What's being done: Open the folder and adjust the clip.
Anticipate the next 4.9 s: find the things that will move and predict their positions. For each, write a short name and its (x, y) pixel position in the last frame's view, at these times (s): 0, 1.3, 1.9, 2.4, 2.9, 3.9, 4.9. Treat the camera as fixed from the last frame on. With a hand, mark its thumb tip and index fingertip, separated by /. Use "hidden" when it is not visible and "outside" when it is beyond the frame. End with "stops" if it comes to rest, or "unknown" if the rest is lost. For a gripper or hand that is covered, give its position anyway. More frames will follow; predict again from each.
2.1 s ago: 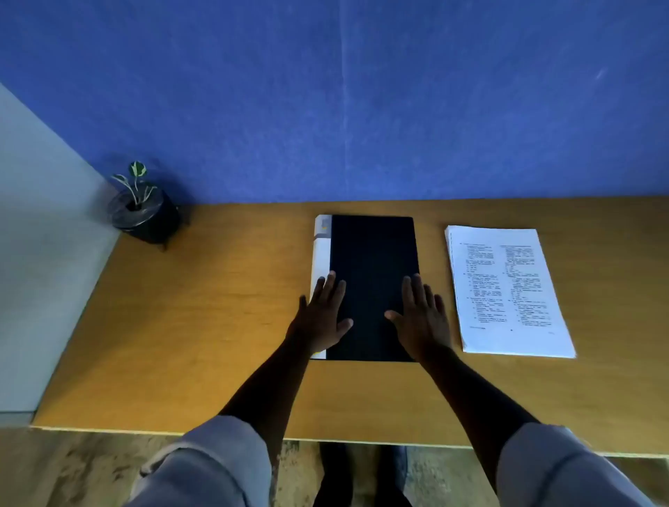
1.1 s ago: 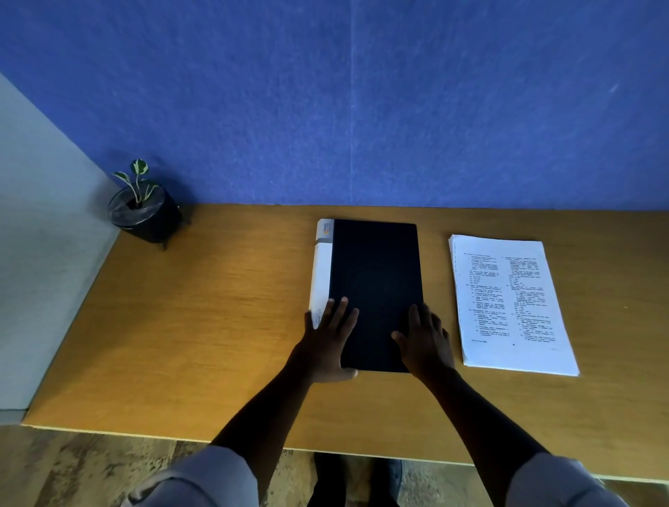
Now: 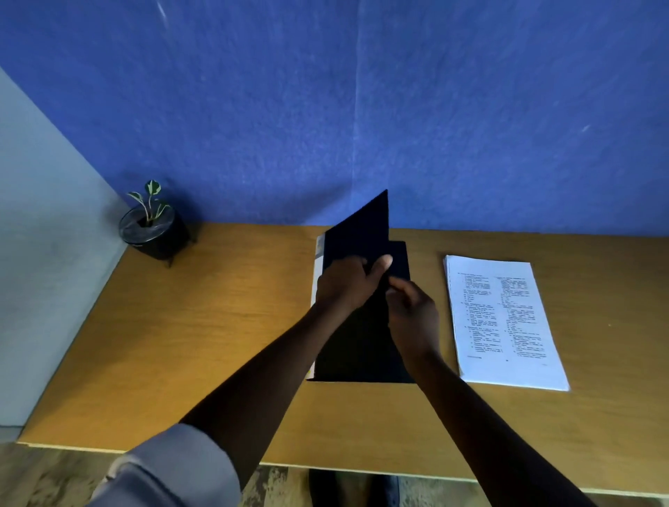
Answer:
black folder: (361, 298) (311, 305) (316, 303) stops
left hand: (388, 254)/(369, 282) (217, 267)/(206, 261) (222, 295)/(211, 283) (289, 299)/(285, 292) (331, 312)/(312, 304) (330, 313)/(321, 295) (332, 283)/(328, 287)
right hand: (394, 291)/(387, 276) (381, 353)/(393, 318) stops

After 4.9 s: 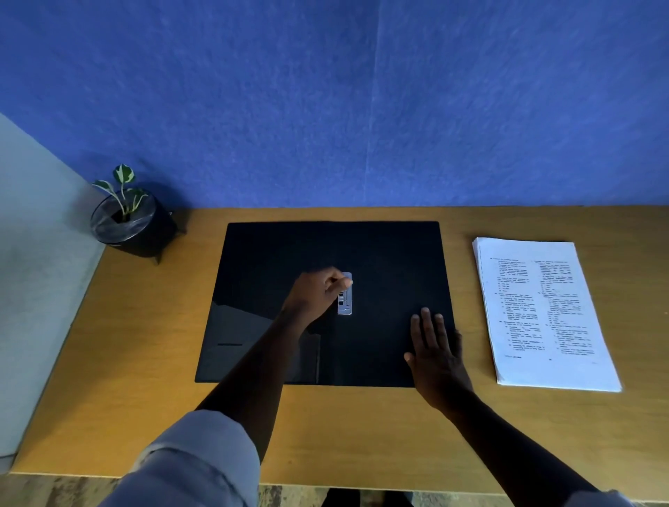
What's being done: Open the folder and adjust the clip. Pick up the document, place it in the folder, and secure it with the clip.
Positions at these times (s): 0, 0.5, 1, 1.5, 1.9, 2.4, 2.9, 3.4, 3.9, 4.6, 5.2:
stack of printed papers: (541, 312) (541, 312) (541, 312) (541, 312) (541, 312) (541, 312) (542, 313) (544, 312) (546, 311) (555, 295) (587, 251)
left hand: (348, 280)/(343, 284) (340, 267)/(338, 268) (338, 268)/(336, 268) (389, 296)/(392, 277) (425, 316)/(421, 288) (499, 317)/(484, 288) (504, 303)/(486, 303) (510, 306)/(498, 302) (515, 296)/(500, 297) (518, 285)/(514, 274) (519, 260)/(512, 245)
right hand: (407, 354)/(419, 316) (408, 355)/(420, 316) (409, 355)/(420, 318) (409, 354)/(421, 316) (443, 335)/(457, 299) (548, 326)/(580, 292) (556, 335)/(588, 296) (556, 335)/(584, 295) (554, 334)/(580, 295) (579, 308)/(598, 296) (619, 274)/(631, 262)

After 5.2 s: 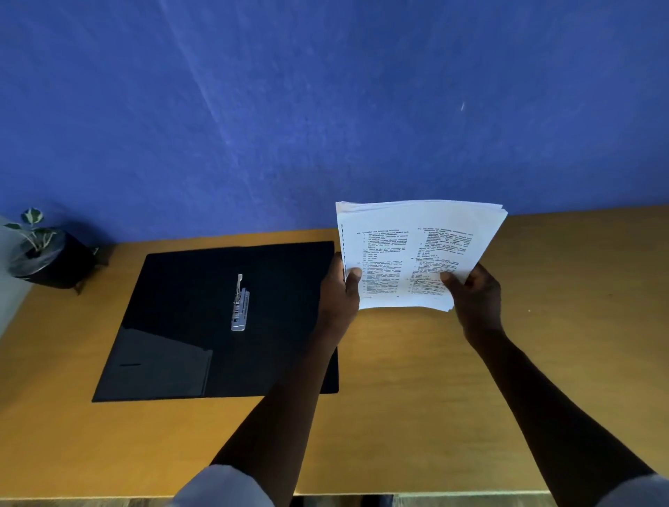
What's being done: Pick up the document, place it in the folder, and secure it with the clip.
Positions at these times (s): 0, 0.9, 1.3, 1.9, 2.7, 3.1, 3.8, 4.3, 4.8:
stack of printed papers: (412, 256) (409, 265) (413, 271) (367, 281) (299, 313) (289, 313) (282, 314) stops
left hand: (356, 267)/(355, 255) (350, 282)/(353, 283) (351, 282)/(356, 281) (311, 285)/(313, 287) (252, 338)/(250, 338) (243, 341)/(239, 340) (239, 341)/(234, 345) (238, 338)/(233, 337) (233, 337)/(234, 338)
right hand: (442, 274)/(445, 263) (445, 288)/(444, 277) (448, 293)/(447, 281) (405, 299)/(403, 285) (334, 321)/(332, 309) (321, 319)/(320, 308) (317, 315)/(321, 299) stops

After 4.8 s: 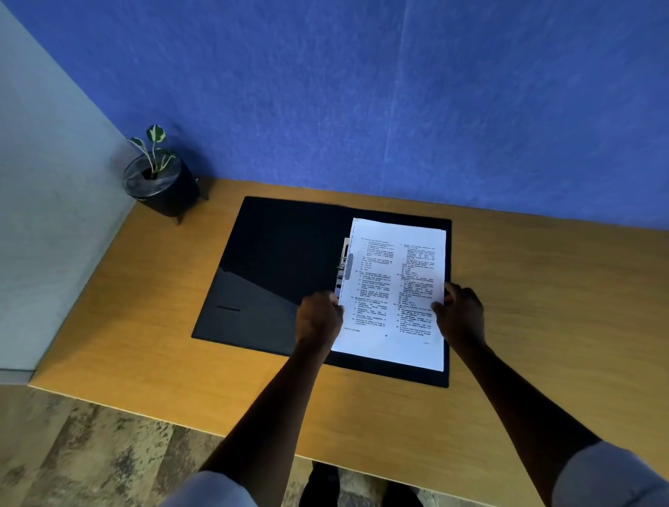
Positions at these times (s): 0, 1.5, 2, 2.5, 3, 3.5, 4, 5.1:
left hand: (339, 304)/(337, 304) (353, 359)/(322, 303) (353, 356)/(323, 303) (353, 355)/(324, 303) (352, 355)/(323, 303) (353, 353)/(323, 303) (352, 356)/(327, 305) (352, 360)/(331, 308)
right hand: (434, 305)/(442, 286) (400, 242)/(406, 217) (398, 243)/(406, 223) (398, 245)/(407, 225) (397, 246)/(404, 225) (398, 246)/(406, 216) (448, 288)/(454, 266) (430, 289)/(445, 269)

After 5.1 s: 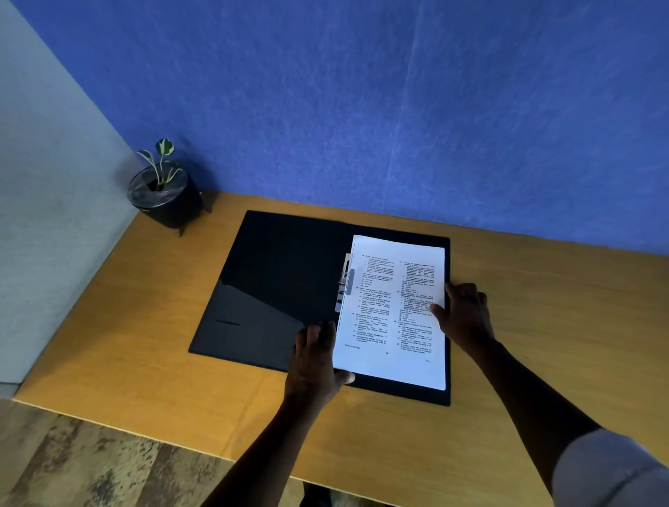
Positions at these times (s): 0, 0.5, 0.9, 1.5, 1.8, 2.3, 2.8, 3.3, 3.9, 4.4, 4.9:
left hand: (354, 378)/(333, 324) (353, 378)/(333, 325) (338, 295)/(336, 266) (338, 258)/(354, 245) (344, 254)/(347, 255) (346, 286)/(347, 283) (343, 298)/(308, 260) (350, 305)/(302, 260) (348, 308)/(305, 261) (347, 307)/(303, 262) (343, 301)/(303, 260)
right hand: (431, 307)/(446, 287) (426, 310)/(443, 286) (378, 310)/(393, 282) (372, 311)/(395, 282) stops

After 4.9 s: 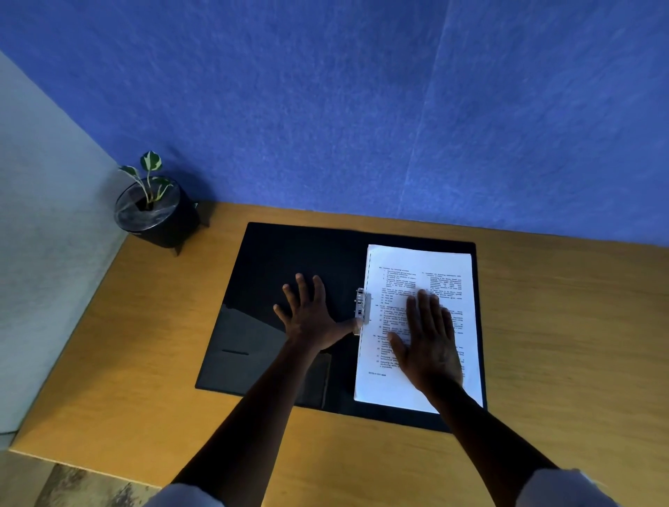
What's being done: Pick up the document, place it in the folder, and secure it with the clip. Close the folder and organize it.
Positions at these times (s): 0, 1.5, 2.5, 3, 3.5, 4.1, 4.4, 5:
black folder: (350, 319) (350, 319) (350, 319) (352, 320) (347, 315) (345, 317) (356, 320) (412, 331)
left hand: (361, 322)/(314, 276) (271, 337)/(240, 327) (308, 400)/(310, 401) (231, 384)/(231, 383) (172, 354)/(209, 346) (215, 285)/(232, 261) (285, 273)/(293, 238) (406, 286)/(425, 232)
right hand: (394, 333)/(416, 298) (393, 334)/(416, 299) (394, 334)/(416, 298) (395, 334)/(416, 298) (394, 335)/(416, 298) (395, 334)/(417, 300) (395, 332)/(416, 298) (421, 341)/(437, 304)

